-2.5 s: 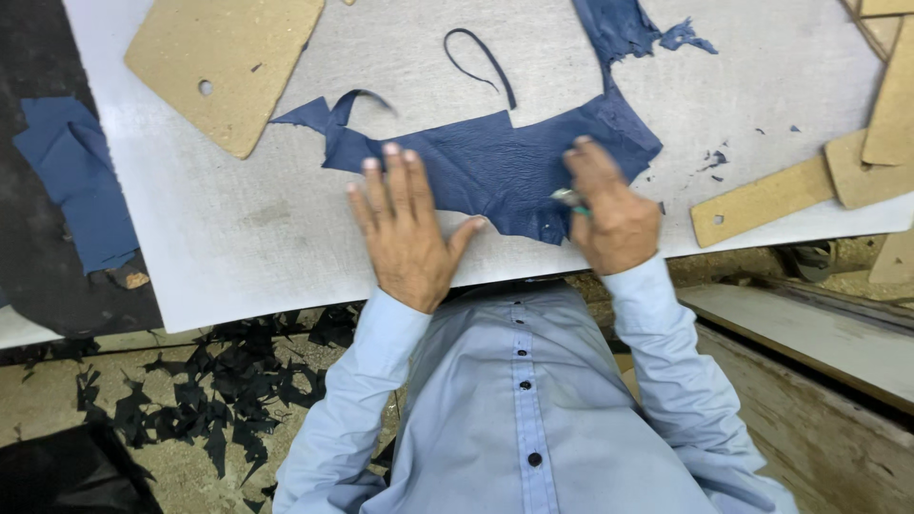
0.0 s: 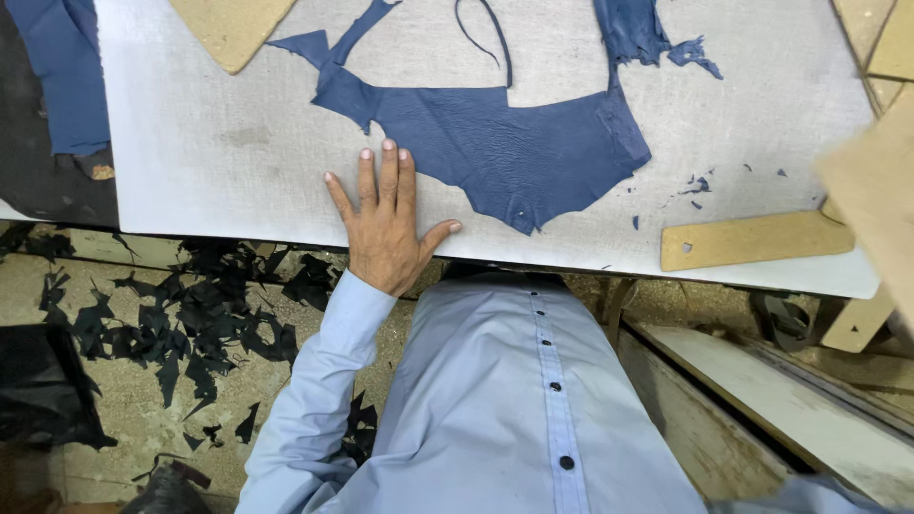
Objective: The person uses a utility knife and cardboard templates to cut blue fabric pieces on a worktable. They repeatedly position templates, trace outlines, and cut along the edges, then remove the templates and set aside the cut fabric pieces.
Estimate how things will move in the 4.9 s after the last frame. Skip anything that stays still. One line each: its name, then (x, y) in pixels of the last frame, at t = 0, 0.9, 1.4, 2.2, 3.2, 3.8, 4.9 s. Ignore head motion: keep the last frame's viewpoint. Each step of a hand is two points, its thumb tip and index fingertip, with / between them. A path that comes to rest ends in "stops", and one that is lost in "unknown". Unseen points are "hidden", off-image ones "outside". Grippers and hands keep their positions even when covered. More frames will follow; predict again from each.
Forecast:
utility knife with green handle: hidden (644, 196) (606, 233) (611, 241) (512, 186) (558, 208) (600, 240)
rectangular cardboard template with hole and writing: (878, 200) (488, 149) (490, 149) (491, 145) stops
left hand: (459, 224)/(403, 155) (408, 185)/(405, 164) (407, 183)/(398, 167) (404, 180)/(397, 165) (438, 132)/(464, 115) (446, 162)/(516, 138) (521, 203)/(575, 153)
right hand: (907, 335)/(912, 338) (621, 174)/(632, 161) (607, 233)/(593, 192) (609, 240)/(594, 207) (547, 198)/(528, 182) (575, 219)/(557, 195) (606, 259)/(607, 235)

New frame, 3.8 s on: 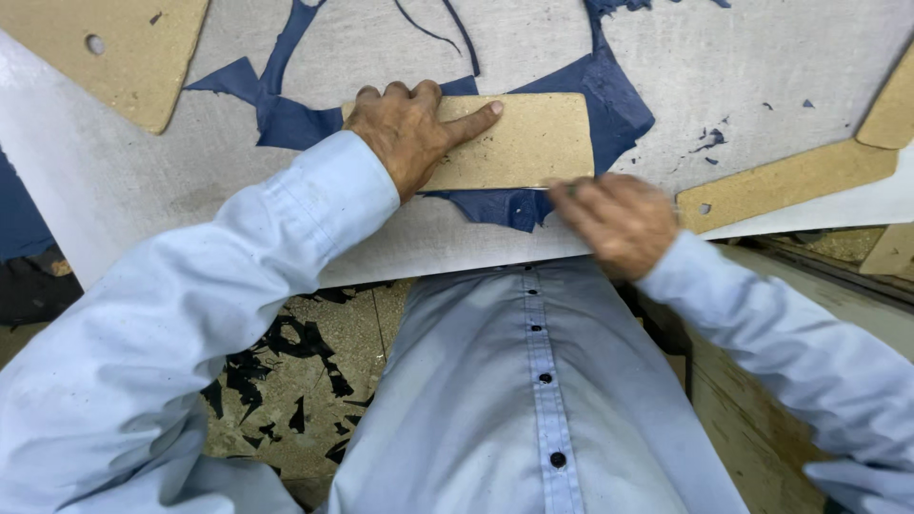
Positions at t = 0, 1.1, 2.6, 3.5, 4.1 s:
utility knife with green handle: (557, 187) (609, 216) (685, 144) (381, 192) (422, 175)
left hand: (424, 159)/(495, 115) (515, 188)/(565, 119) (509, 262)/(491, 166) (452, 136)/(517, 109) (435, 82)/(482, 62)
right hand: (577, 194)/(554, 173) (619, 236)/(616, 210) (683, 157)/(695, 132) (397, 227)/(387, 190) (393, 194)/(373, 162)

